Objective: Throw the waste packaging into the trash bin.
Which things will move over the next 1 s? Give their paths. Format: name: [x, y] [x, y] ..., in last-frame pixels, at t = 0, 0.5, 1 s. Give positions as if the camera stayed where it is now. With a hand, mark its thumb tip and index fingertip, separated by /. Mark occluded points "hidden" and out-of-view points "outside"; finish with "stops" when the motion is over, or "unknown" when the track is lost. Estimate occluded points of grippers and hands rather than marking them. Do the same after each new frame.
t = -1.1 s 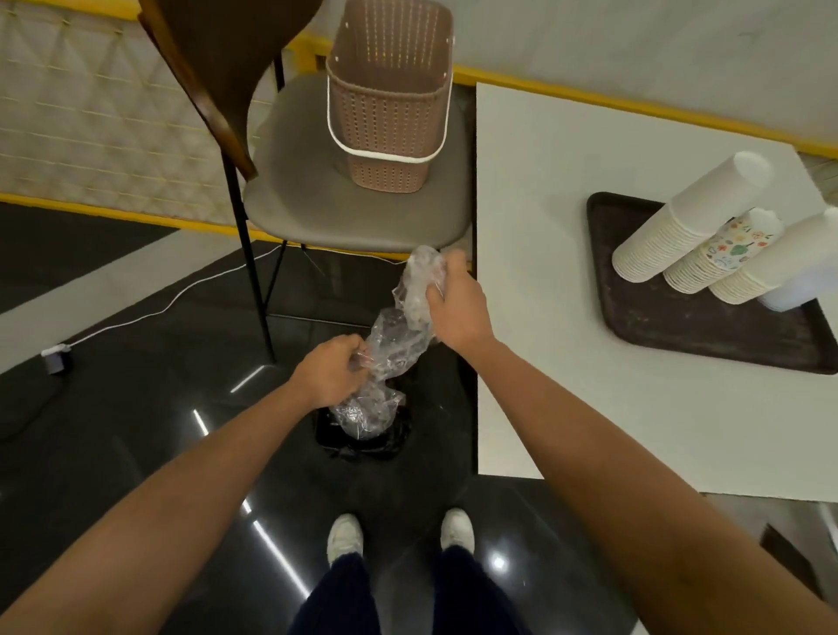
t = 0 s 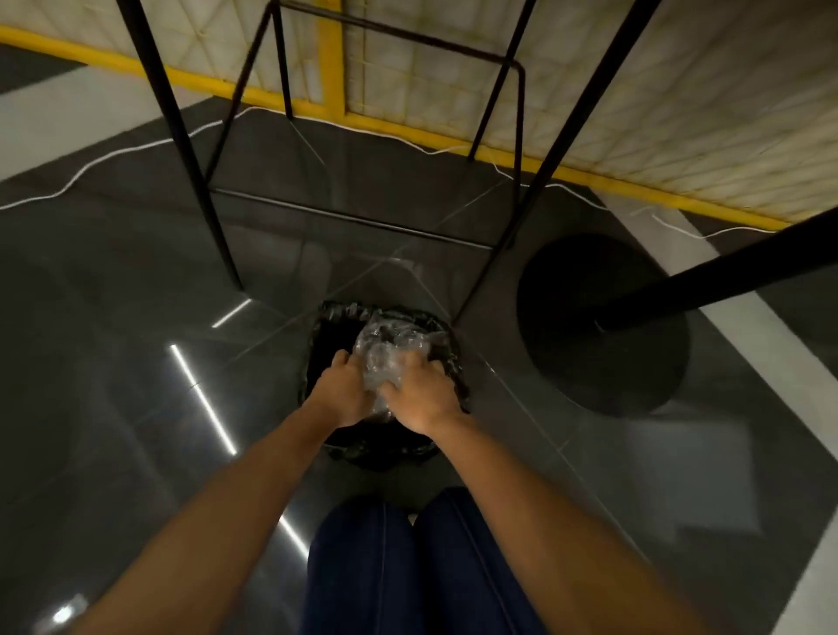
crumpled clear plastic packaging: [386, 356] [380, 373] [375, 380]
left hand: [371, 387]/[358, 362] [373, 396]/[375, 394] [357, 395]/[356, 374]
right hand: [385, 379]/[403, 358] [401, 400]/[396, 394] [389, 393]/[394, 376]

